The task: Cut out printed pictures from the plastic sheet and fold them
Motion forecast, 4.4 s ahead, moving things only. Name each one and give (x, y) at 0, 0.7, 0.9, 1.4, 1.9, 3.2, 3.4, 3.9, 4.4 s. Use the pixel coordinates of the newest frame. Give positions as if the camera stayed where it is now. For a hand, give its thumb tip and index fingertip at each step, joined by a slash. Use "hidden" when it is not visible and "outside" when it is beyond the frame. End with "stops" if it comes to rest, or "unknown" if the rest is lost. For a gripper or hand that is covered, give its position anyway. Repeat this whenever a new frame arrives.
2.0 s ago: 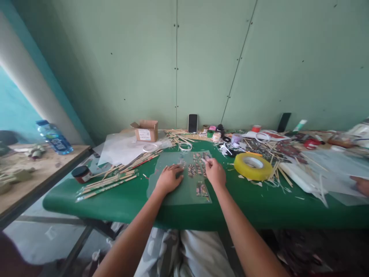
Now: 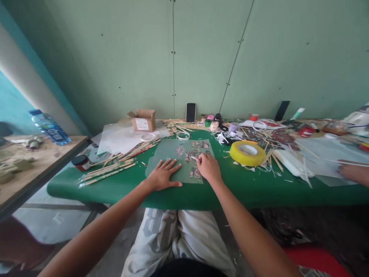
translucent plastic sheet with printed pictures: (182, 160) (185, 158) (186, 158) (186, 170) (188, 168) stops
small metal cutting tool: (195, 158) (228, 149) (229, 150) (221, 181) (209, 186) (203, 182) (202, 181) (203, 182) (204, 187)
arch-shaped printed picture cutout: (195, 173) (192, 168) (192, 169) (197, 185) (198, 187) (196, 189) (195, 187) (196, 188) (197, 191)
left hand: (184, 188)/(183, 167) (174, 174)/(174, 169) (174, 176)/(175, 170) (181, 196)/(184, 188) (189, 194)/(196, 189) (186, 195)/(195, 191) (187, 194)/(193, 188) (184, 195)/(194, 190) (189, 193)/(198, 187)
right hand: (197, 161)/(200, 158) (217, 150)/(222, 147) (218, 150)/(222, 148) (211, 187)/(211, 184) (203, 193)/(204, 191) (198, 192)/(201, 190) (198, 192)/(201, 188) (197, 191)/(199, 186) (206, 193)/(201, 196)

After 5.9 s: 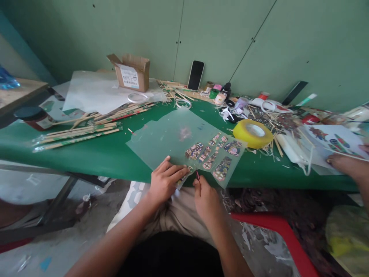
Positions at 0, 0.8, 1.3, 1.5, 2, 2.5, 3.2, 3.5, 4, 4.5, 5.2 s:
translucent plastic sheet with printed pictures: (187, 144) (187, 143) (189, 142) (188, 145) (187, 142) (189, 142) (190, 142) (193, 143) (196, 145) (193, 152) (194, 155)
small metal cutting tool: (198, 175) (196, 176) (196, 176) (195, 175) (196, 174) (195, 173) (194, 177) (192, 179) (189, 183) hidden hidden
left hand: (183, 174)/(190, 170) (180, 172)/(187, 169) (180, 173)/(188, 169) (182, 174)/(188, 171) (180, 174)/(187, 171) (180, 174)/(187, 171) (183, 174)/(188, 172) (183, 175)/(188, 173) (184, 177)/(187, 175) (168, 173)/(171, 178) (169, 174)/(170, 180)
right hand: (196, 182)/(193, 183) (196, 183)/(192, 183) (194, 184)/(191, 183) (192, 180)/(190, 178) (196, 177)/(195, 188) (192, 174)/(194, 184) (191, 174)/(194, 184) (189, 174)/(192, 184) (186, 175)/(190, 186) (185, 177)/(189, 188) (179, 178)/(187, 191)

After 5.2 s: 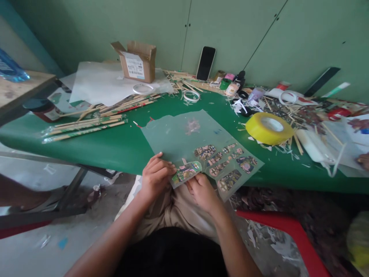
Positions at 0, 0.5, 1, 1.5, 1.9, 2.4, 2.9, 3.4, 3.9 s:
translucent plastic sheet with printed pictures: (201, 149) (202, 149) (202, 151) (203, 152) (205, 154) stops
left hand: (174, 169)/(175, 175) (173, 170)/(176, 174) (167, 169)/(168, 174) (167, 169)/(168, 174) (166, 171)/(167, 175) (164, 169)/(164, 173) (163, 168)/(165, 171) (162, 168)/(163, 173) (161, 172)/(161, 172)
right hand: (184, 173)/(193, 187) (180, 173)/(187, 185) (178, 178)/(186, 189) (172, 181)/(181, 189) (171, 180)/(179, 189) (169, 181)/(176, 188) unknown

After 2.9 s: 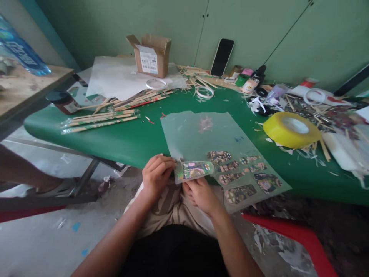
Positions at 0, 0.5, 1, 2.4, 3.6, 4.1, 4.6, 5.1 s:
translucent plastic sheet with printed pictures: (218, 154) (219, 154) (219, 155) (197, 127) stops
small metal cutting tool: hidden hidden (181, 182) (175, 168) (227, 149) (221, 99) (209, 102) (208, 106)
arch-shaped printed picture cutout: (195, 169) (195, 170) (194, 171) (187, 154) (177, 133) (184, 94) (197, 100) (197, 112)
left hand: (173, 164)/(175, 168) (173, 164)/(173, 170) (171, 168)/(173, 168) (184, 151)/(177, 157) (172, 137)/(167, 145) (189, 93)/(190, 95) (192, 96)/(193, 96) (195, 97)/(197, 97)

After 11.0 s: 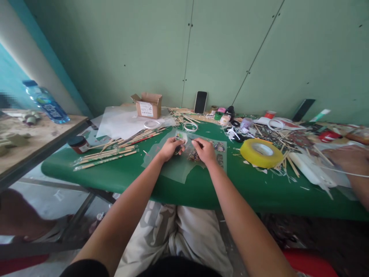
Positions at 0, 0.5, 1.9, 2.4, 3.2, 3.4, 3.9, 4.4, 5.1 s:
small metal cutting tool: (197, 142) (194, 145) (197, 139) (195, 143) (199, 140) (195, 138) (189, 141) stops
right hand: (191, 142)/(192, 143) (188, 145)/(189, 146) (193, 139)/(193, 141) (191, 142)/(191, 142) (194, 139)/(195, 141) (195, 139)/(192, 140) (186, 146)/(187, 143) stops

